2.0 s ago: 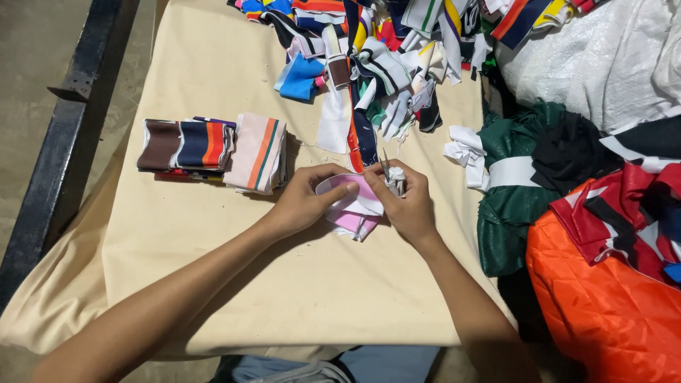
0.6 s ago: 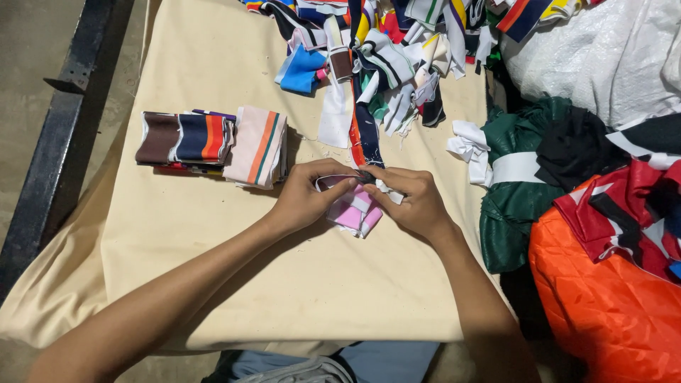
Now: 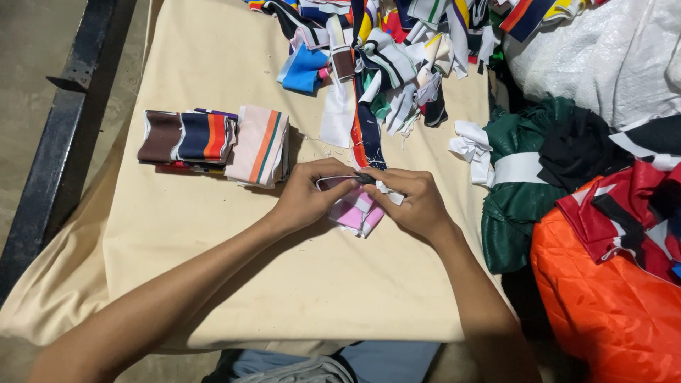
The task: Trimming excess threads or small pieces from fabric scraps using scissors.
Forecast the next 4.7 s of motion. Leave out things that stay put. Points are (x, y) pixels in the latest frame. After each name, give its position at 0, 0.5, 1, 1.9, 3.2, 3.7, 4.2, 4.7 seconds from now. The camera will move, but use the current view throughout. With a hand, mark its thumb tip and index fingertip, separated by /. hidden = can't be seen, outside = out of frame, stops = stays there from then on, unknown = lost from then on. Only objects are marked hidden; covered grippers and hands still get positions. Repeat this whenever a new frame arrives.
right hand: (362, 187)/(356, 169) (364, 188)/(356, 170) (363, 189)/(355, 173) (360, 192)/(353, 173) (358, 193)/(351, 171) (358, 193)/(352, 171) (361, 188)/(358, 167) (371, 187)/(371, 180)

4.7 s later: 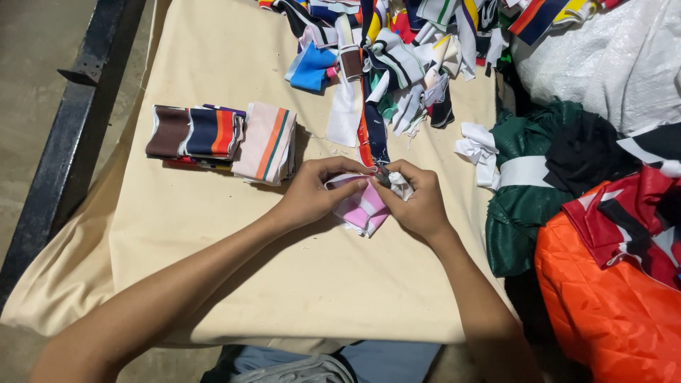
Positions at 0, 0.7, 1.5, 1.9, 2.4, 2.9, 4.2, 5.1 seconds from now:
small metal scissors: (383, 176) (374, 176) (371, 177) (371, 176) (370, 178) (373, 176) (370, 179) (370, 181)
right hand: (376, 186)/(375, 180) (368, 182)/(362, 162) (369, 183)/(363, 168) (370, 182)/(363, 168) (368, 182)/(360, 170) stops

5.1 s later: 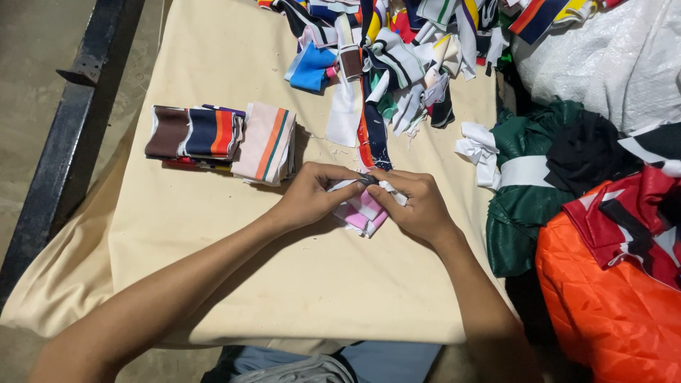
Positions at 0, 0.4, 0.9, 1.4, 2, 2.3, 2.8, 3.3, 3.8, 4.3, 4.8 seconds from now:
pink and white fabric piece: (351, 193) (351, 193) (351, 193) (351, 194) (351, 196) (351, 196) (352, 192) (364, 186) (360, 188) (360, 174) (357, 183)
small metal scissors: (370, 181) (371, 181) (370, 181) (370, 182) (369, 183) (370, 184) (380, 176) (401, 165) (398, 156) (370, 186) (375, 172)
left hand: (361, 188)/(372, 182) (361, 186)/(372, 177) (361, 187)/(371, 178) (361, 187)/(371, 179) (363, 190)/(373, 186) (363, 191)/(373, 187) (364, 182)/(372, 178) (359, 180)/(368, 185) (365, 182)/(370, 193) (357, 184)/(356, 155) (364, 182)/(370, 162)
right hand: (369, 184)/(360, 173) (370, 185)/(361, 173) (369, 186)/(361, 176) (370, 185)/(361, 175) (367, 187)/(361, 176) (368, 188)/(361, 177) (372, 189)/(371, 177) (389, 168)/(390, 172) (387, 168)/(394, 143) (368, 190)/(366, 150) (369, 181)/(367, 160)

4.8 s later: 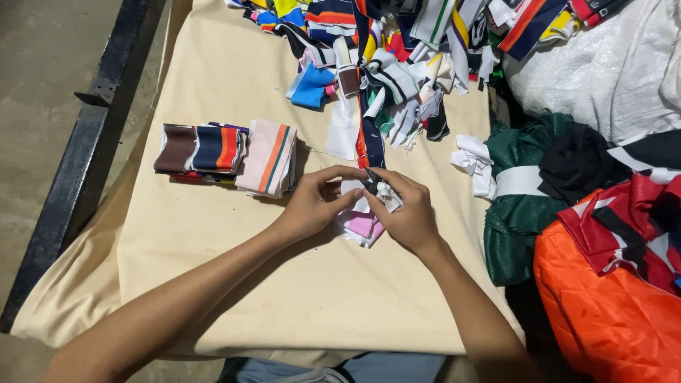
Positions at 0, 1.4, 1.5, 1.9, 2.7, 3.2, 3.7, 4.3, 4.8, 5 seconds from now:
small metal scissors: (372, 183) (376, 186) (375, 186) (374, 183) (382, 179) (384, 203) stops
left hand: (362, 193)/(368, 173) (357, 183)/(361, 156) (357, 182)/(362, 154) (362, 184)/(369, 154) (361, 189)/(364, 161) (365, 208)/(374, 176) (362, 209)/(371, 180) stops
right hand: (367, 192)/(365, 172) (367, 201)/(367, 185) (367, 200)/(368, 183) (366, 199)/(365, 173) (388, 182)/(372, 185) (382, 195)/(387, 225) (379, 196)/(392, 225) (376, 197)/(397, 225) stops

